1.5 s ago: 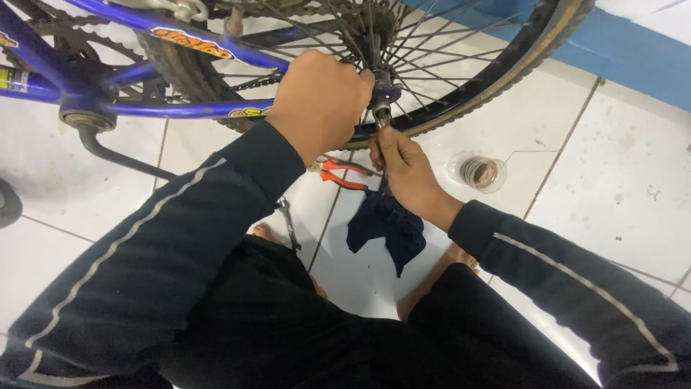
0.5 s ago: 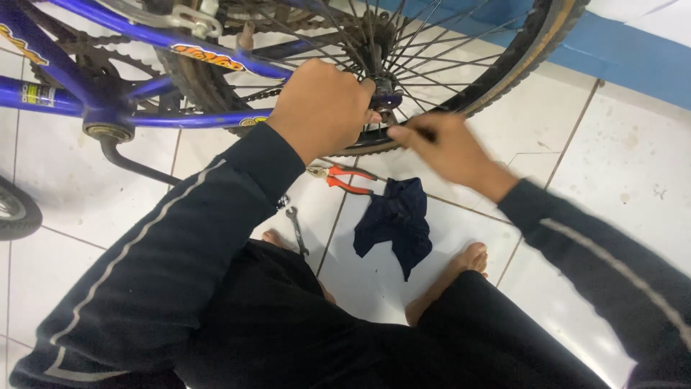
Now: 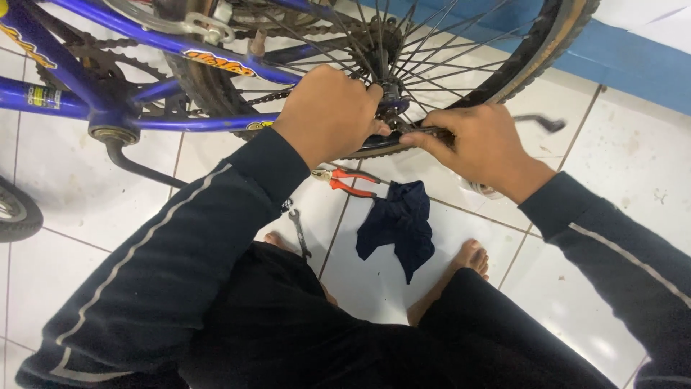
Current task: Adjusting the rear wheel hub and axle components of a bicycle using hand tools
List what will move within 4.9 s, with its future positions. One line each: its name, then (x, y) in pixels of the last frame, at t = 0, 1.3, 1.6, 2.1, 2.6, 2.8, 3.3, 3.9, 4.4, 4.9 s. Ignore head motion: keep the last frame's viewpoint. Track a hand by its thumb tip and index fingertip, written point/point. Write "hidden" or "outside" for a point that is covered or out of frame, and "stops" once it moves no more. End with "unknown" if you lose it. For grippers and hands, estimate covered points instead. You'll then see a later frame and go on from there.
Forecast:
metal socket wrench with bent handle: (477, 125) (398, 165) (390, 160) (469, 130) (465, 134) (424, 168) (396, 167) (448, 151) (506, 106) (409, 168)
left hand: (387, 129)/(354, 104) (377, 118)/(360, 100) (376, 115)/(361, 99) (375, 121)/(349, 112) (380, 138)/(353, 106) (387, 126)/(348, 109) (385, 117)/(351, 105) (382, 117)/(352, 106) (370, 129)/(364, 99) (382, 111)/(358, 102)
right hand: (405, 145)/(422, 136) (392, 132)/(373, 149) (392, 131)/(369, 152) (402, 140)/(423, 141) (408, 144)/(428, 146) (399, 147)/(404, 164) (390, 138)/(386, 162) (399, 140)/(412, 148) (408, 140)/(421, 132) (384, 135)/(393, 149)

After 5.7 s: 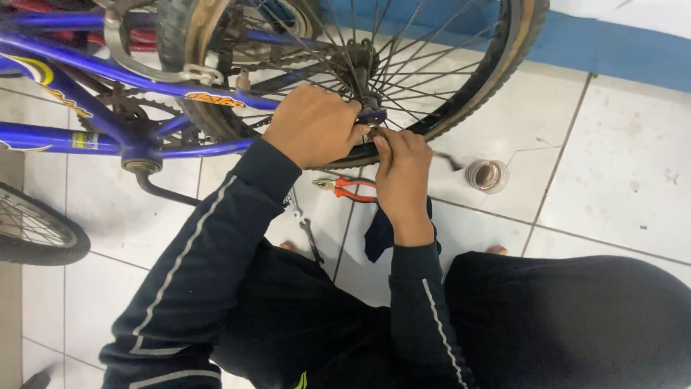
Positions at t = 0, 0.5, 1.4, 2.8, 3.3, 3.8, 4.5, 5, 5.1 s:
metal socket wrench with bent handle: (419, 148) (422, 144) (383, 70) (347, 175) (395, 154) (396, 149) (418, 54) (316, 115) (294, 116)
left hand: (358, 128)/(351, 111) (352, 126)/(345, 114) (349, 131)/(348, 89) (328, 176)/(314, 186) (354, 138)/(372, 125) (353, 134)/(368, 127) (370, 155)/(365, 123) (334, 171)/(272, 114) (311, 141)/(238, 107)
right hand: (381, 136)/(376, 137) (377, 136)/(382, 127) (368, 121)/(367, 102) (369, 138)/(377, 119) (371, 141)/(392, 127) (398, 133)/(370, 136) (367, 118)/(363, 110) (346, 140)/(353, 130) (350, 141)/(350, 129)

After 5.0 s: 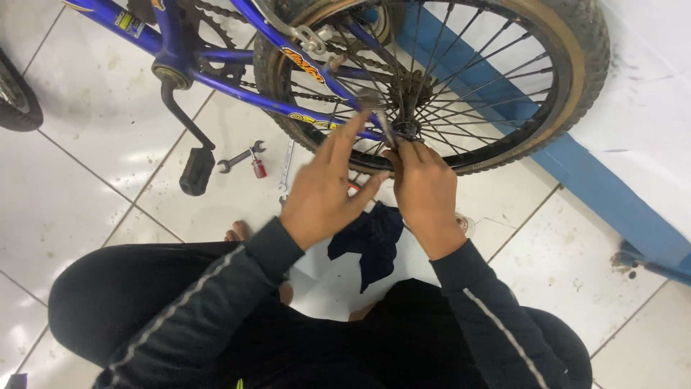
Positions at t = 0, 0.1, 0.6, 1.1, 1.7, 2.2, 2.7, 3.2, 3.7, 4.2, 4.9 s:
metal socket wrench with bent handle: (383, 124) (364, 116) (336, 154) (355, 175) (391, 193) (385, 195) (394, 184) (396, 181) (407, 186) (399, 186) (391, 184)
left hand: (387, 179)/(364, 110) (389, 148)/(339, 90) (301, 141)/(310, 147) (333, 180)/(336, 188) (390, 192)/(389, 177) (341, 227)/(358, 191) (309, 237)/(323, 207) (310, 237)/(318, 211) (317, 240)/(326, 217) (322, 242)/(328, 221) (328, 238)/(333, 217)
right hand: (386, 153)/(396, 148) (387, 155)/(392, 145) (386, 155)/(412, 138) (394, 156)/(380, 157) (410, 167)/(392, 167) (420, 145)/(410, 163) (400, 145)/(399, 159) (399, 138)/(393, 153) (417, 158)/(410, 171) (402, 145)/(403, 159) (420, 160)/(400, 162)

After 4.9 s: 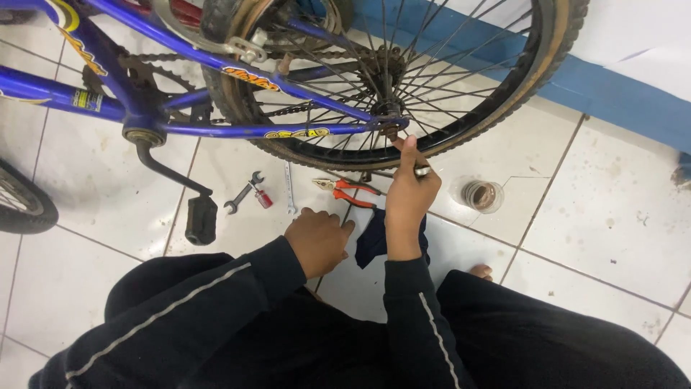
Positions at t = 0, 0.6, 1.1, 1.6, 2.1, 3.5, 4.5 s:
metal socket wrench with bent handle: (391, 175) (392, 172) (380, 172) (382, 172) (387, 171) (410, 167) (400, 167)
right hand: (412, 139)/(394, 148) (415, 136)/(385, 158) (402, 131)/(381, 137) (392, 135)/(396, 139) (421, 130)/(393, 141) (428, 129)/(404, 138) (404, 132)/(394, 141)

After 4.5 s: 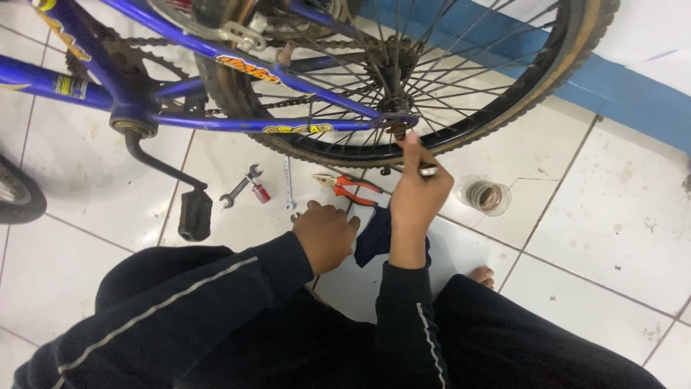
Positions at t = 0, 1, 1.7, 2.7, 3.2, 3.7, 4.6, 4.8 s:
metal socket wrench with bent handle: (406, 170) (399, 178) (414, 171) (403, 180) (421, 184) (410, 186) (421, 174) (415, 176)
left hand: (346, 246)/(348, 225) (353, 251)/(355, 224) (353, 243)/(354, 220) (360, 197)/(359, 176) (381, 203)/(378, 179) (379, 160)/(379, 138) (401, 163)/(401, 137) (391, 162)/(389, 137)
right hand: (412, 133)/(400, 141) (411, 134)/(389, 155) (402, 124)/(398, 147) (397, 150)/(406, 143) (402, 170)/(417, 135) (402, 172)/(407, 127) (408, 156)/(419, 127) (399, 161)/(408, 138)

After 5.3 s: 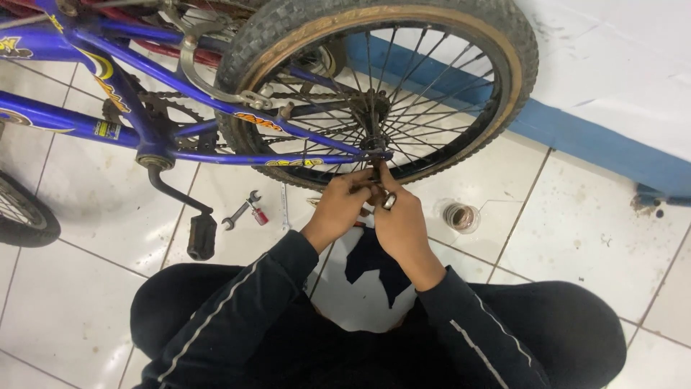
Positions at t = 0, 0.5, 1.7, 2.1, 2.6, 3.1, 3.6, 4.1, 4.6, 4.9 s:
left hand: (373, 192)/(379, 174) (366, 183)/(369, 169) (386, 181)/(385, 175) (385, 182)/(380, 173) (376, 173)/(379, 171) (379, 163)/(387, 174) (376, 163)/(384, 175) (376, 162)/(382, 177) (385, 166)/(382, 177) (382, 161)/(381, 174)

